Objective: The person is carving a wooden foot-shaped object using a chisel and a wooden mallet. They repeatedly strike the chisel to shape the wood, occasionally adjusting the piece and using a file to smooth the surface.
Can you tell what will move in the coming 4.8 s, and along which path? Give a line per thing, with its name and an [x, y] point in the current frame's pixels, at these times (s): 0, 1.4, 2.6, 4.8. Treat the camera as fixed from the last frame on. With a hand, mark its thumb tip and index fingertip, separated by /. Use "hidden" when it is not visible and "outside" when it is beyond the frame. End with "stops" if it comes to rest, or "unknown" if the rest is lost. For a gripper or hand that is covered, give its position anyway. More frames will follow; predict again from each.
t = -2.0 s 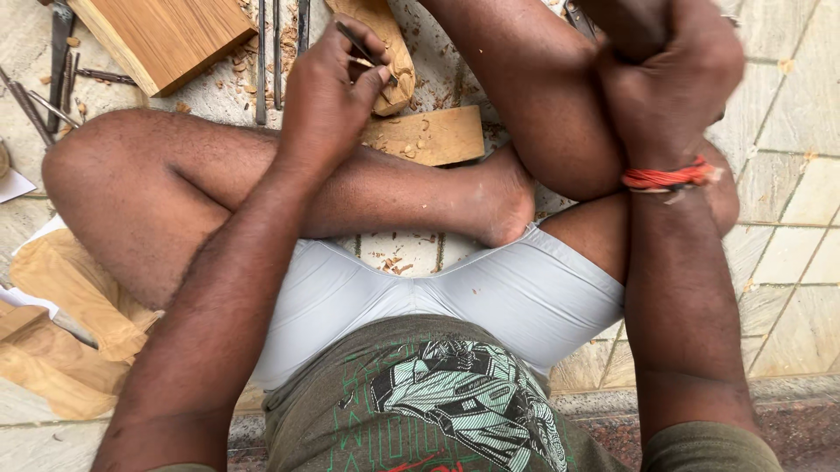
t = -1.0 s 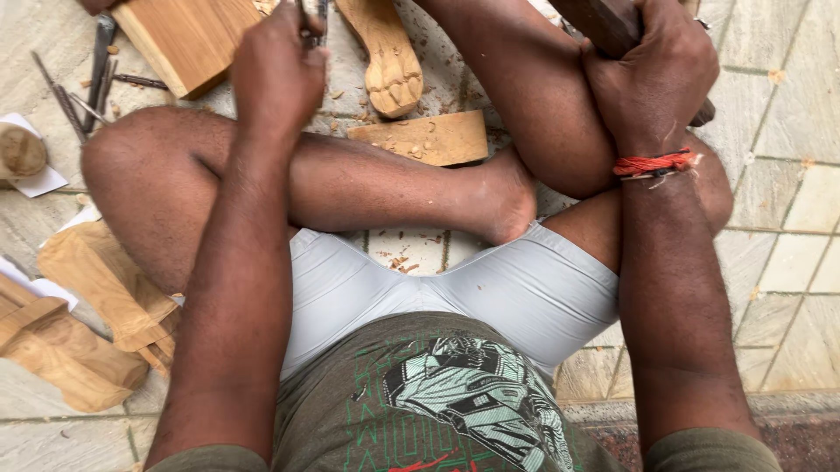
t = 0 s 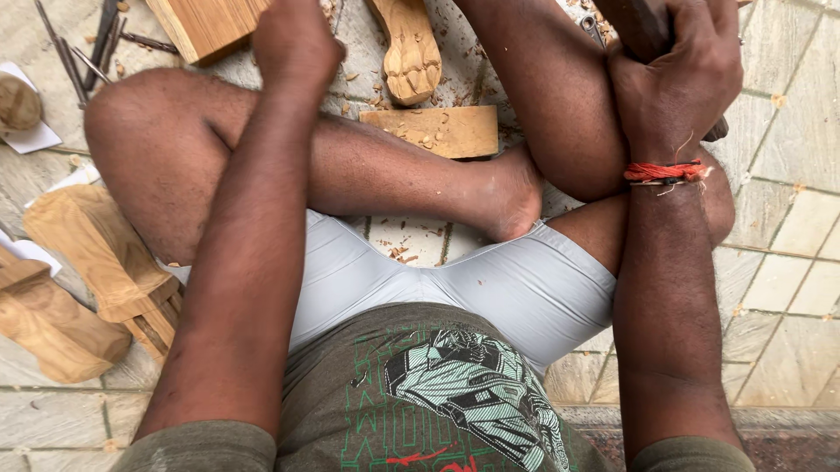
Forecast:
dark wooden mallet: [643, 29] [559, 130] [577, 129] [572, 134]
right hand: [640, 49]/[662, 14] [511, 173]/[611, 114] [534, 146]/[626, 104] [522, 160]/[625, 122]

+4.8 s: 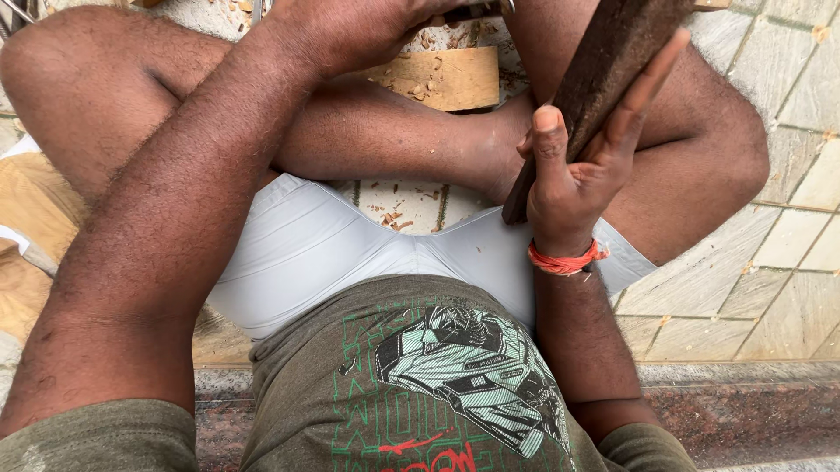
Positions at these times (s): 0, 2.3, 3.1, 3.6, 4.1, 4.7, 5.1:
dark wooden mallet: [604, 79] hidden hidden hidden [719, 82] [647, 108] [625, 121]

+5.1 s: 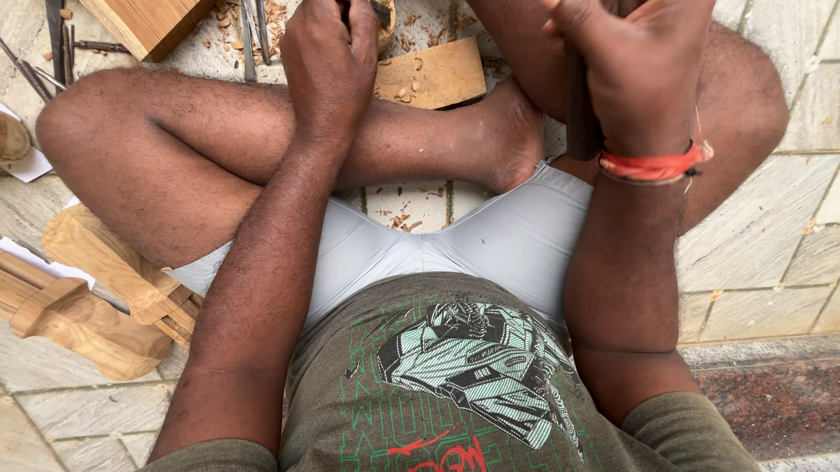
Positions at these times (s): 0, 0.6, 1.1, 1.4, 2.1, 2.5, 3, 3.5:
dark wooden mallet: [583, 92] [512, 11] [584, 77] [599, 63] [577, 10] outside outside outside
thin metal chisel: [262, 29] [262, 29] hidden hidden hidden hidden outside outside
dark flat steel chisel: [374, 12] [369, 3] outside [369, 8] [321, 18] [299, 22] stops
left hand: outside/[347, 17] [378, 6]/[361, 13] outside outside/[351, 0] [236, 2]/outside outside [274, 4]/[246, 2] outside
right hand: outside [486, 40]/[486, 5] outside outside outside outside outside [489, 13]/outside

